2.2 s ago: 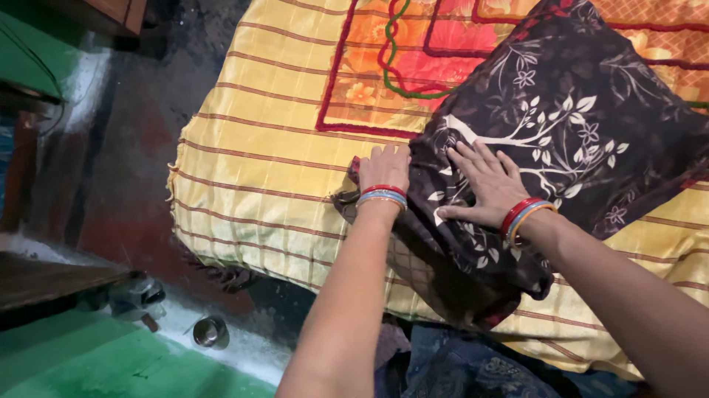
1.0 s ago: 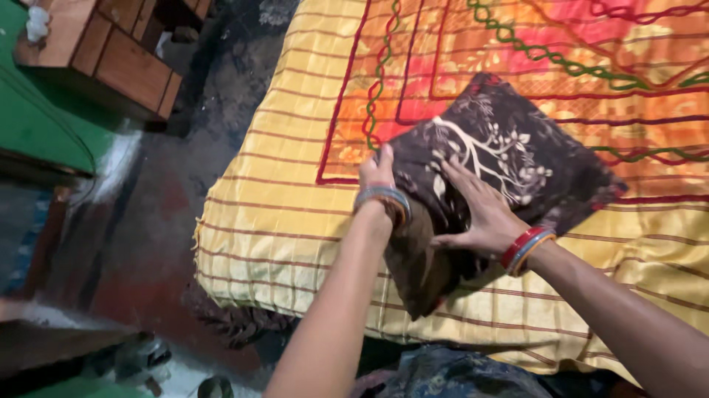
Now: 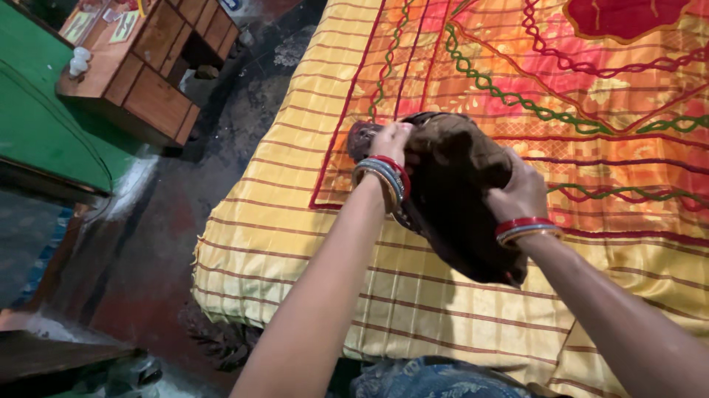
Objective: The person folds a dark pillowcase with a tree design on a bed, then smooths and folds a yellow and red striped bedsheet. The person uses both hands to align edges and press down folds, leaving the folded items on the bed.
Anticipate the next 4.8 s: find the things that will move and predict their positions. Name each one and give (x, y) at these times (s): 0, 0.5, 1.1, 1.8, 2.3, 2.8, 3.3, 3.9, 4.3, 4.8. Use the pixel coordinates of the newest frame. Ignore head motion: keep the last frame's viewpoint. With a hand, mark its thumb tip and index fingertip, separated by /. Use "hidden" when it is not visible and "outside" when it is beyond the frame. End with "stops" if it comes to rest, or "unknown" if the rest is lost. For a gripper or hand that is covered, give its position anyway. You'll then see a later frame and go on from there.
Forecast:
pillow in dark tree-print pillowcase: (449, 190) (429, 183) (429, 180) (435, 187) (432, 195) (431, 190) (427, 216) (356, 228) (334, 222) (333, 227)
left hand: (406, 122)/(410, 133) (401, 159)/(371, 127) (412, 169)/(403, 137) (398, 131)/(401, 117) (373, 140)/(375, 124) (372, 136)/(371, 125) (355, 127)/(351, 118) (258, 230)/(255, 230) (308, 232)/(282, 216) (301, 245)/(264, 226)
right hand: (492, 183)/(490, 153) (466, 171)/(474, 135) (444, 182)/(477, 110) (463, 171)/(460, 128) (432, 141)/(423, 137) (456, 126)/(440, 116) (454, 199)/(448, 171) (391, 234)/(387, 216) (387, 230)/(371, 203) (380, 230)/(347, 212)

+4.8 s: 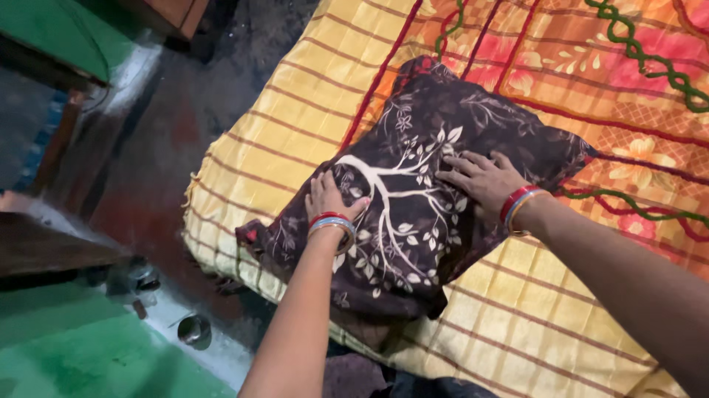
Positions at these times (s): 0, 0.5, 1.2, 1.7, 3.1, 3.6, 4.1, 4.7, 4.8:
pillow in dark tree-print pillowcase: (415, 188) (400, 198) (444, 182) (444, 169) (436, 185) (450, 187) (469, 183) (534, 186) (543, 185)
left hand: (368, 202)/(325, 170) (348, 207)/(317, 189) (380, 193)/(376, 171) (345, 204)/(322, 174) (327, 217)/(329, 214) (325, 259)/(316, 258) (371, 235)/(363, 245) (496, 169)/(476, 170) (519, 179)/(492, 161)
right hand: (478, 205)/(439, 174) (423, 137)/(432, 119) (569, 129)/(566, 155) (410, 224)/(399, 177) (389, 230)/(374, 201) (395, 229)/(376, 195) (429, 255)/(405, 211) (552, 202)/(521, 160) (570, 195)/(542, 152)

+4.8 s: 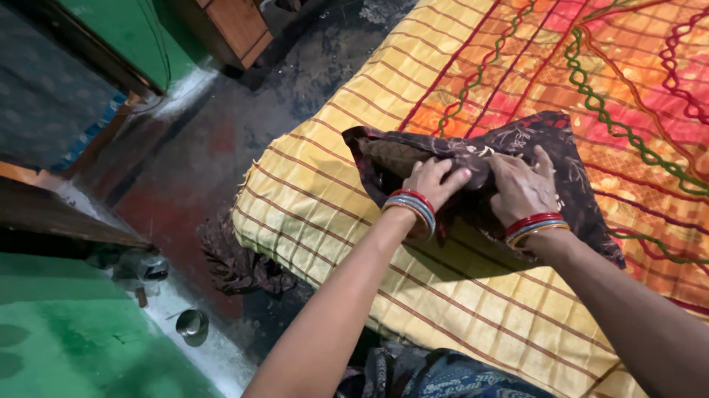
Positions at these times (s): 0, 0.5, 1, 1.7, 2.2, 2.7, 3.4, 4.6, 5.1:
pillow in dark tree-print pillowcase: (487, 182) (492, 187) (493, 186) (470, 167) (456, 166) (427, 179) (389, 173) (369, 169) (366, 160)
left hand: (471, 173)/(455, 163) (453, 178)/(463, 153) (439, 185)/(443, 158) (383, 180)/(385, 181) (344, 170)/(342, 155) (316, 130)/(312, 117) (301, 188)/(285, 178) (270, 127)/(275, 113) (255, 123)/(231, 106)
right hand: (504, 191)/(490, 156) (533, 183)/(517, 148) (469, 187)/(455, 150) (520, 149)/(513, 140) (538, 160)/(524, 146) (402, 227)/(398, 208) (371, 197)/(380, 165) (355, 144)/(361, 118) (352, 139)/(361, 122)

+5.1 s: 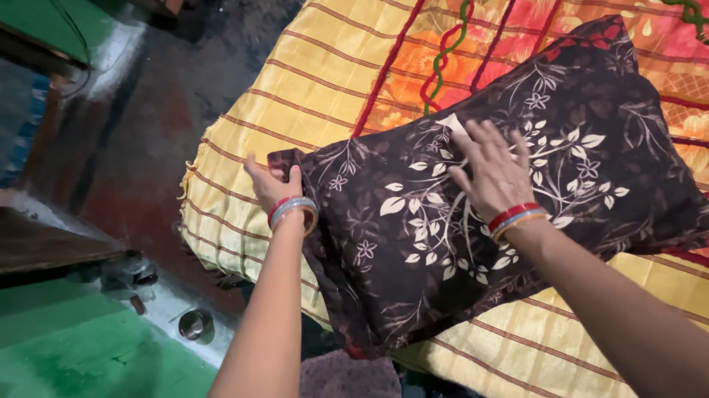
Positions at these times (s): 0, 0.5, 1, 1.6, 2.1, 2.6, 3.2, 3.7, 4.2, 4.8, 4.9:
pillow in dark tree-print pillowcase: (482, 193) (455, 190) (463, 195) (485, 214) (498, 260) (559, 313) (595, 351) (645, 384) outside outside hidden
left hand: (300, 171)/(262, 159) (261, 189)/(256, 191) (314, 210)/(310, 188) (320, 189)/(305, 156) (386, 232)/(359, 197) (428, 230)/(407, 199) (467, 261)/(431, 214) (507, 297)/(475, 231) (597, 292)/(587, 251) outside outside
right hand: (454, 170)/(460, 136) (416, 184)/(423, 152) (389, 222)/(388, 179) (395, 229)/(390, 180) (471, 214)/(478, 171) (479, 246)/(461, 221) (530, 248)/(504, 169) (575, 253)/(559, 208) outside outside outside

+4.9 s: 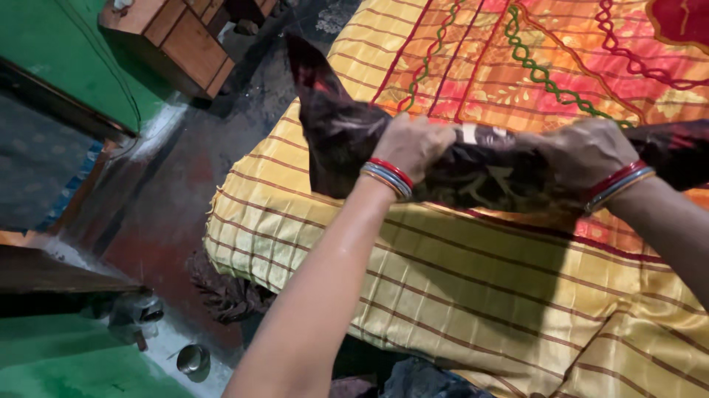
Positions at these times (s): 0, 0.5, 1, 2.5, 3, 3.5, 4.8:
pillow in dark tree-print pillowcase: (493, 166) (428, 228) (370, 241) (299, 209) stops
yellow and red striped floral bedsheet: (510, 227) (510, 227) (510, 227) (510, 227) (498, 245) (477, 244) (477, 172)
left hand: (428, 148)/(443, 143) (376, 263)/(386, 257) (369, 250)/(362, 206) (475, 269)/(467, 224) (445, 265)/(439, 220) (455, 256)/(444, 217) (489, 232)/(489, 218)
right hand: (543, 160)/(514, 139) (442, 285)/(430, 268) (386, 244)/(402, 209) (536, 328)/(518, 292) (493, 337)/(493, 331) (477, 314)/(476, 303) (510, 248)/(543, 221)

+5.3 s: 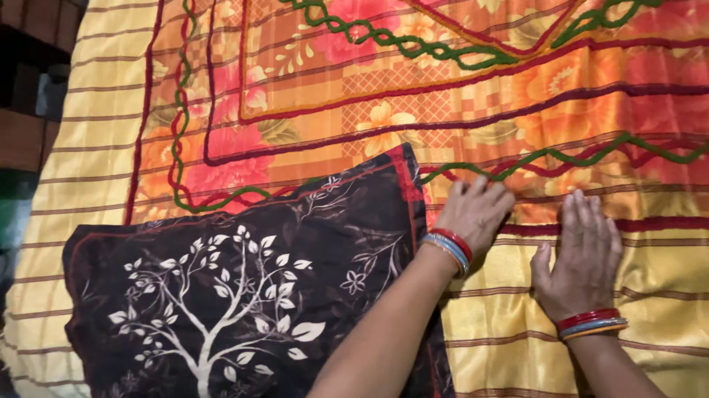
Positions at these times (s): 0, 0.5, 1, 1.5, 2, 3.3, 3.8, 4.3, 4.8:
yellow and red striped floral bedsheet: (465, 166) (473, 173) (501, 203) (562, 212) (567, 205) (542, 223) (560, 254) (607, 296) (635, 285)
left hand: (497, 217)/(507, 201) (504, 162)/(507, 155) (501, 251)/(481, 206) (482, 246)/(459, 206) (496, 244)/(464, 206) (489, 247)/(458, 209) (527, 283)/(477, 248) (527, 287)/(481, 257) (534, 303)/(494, 269)
right hand: (542, 245)/(572, 196) (549, 246)/(579, 197) (529, 241)/(532, 223) (531, 254)/(544, 256) (557, 227)/(558, 172) (556, 247)/(543, 207) (531, 238)/(516, 203) (568, 301)/(552, 252) (614, 329)/(602, 308)

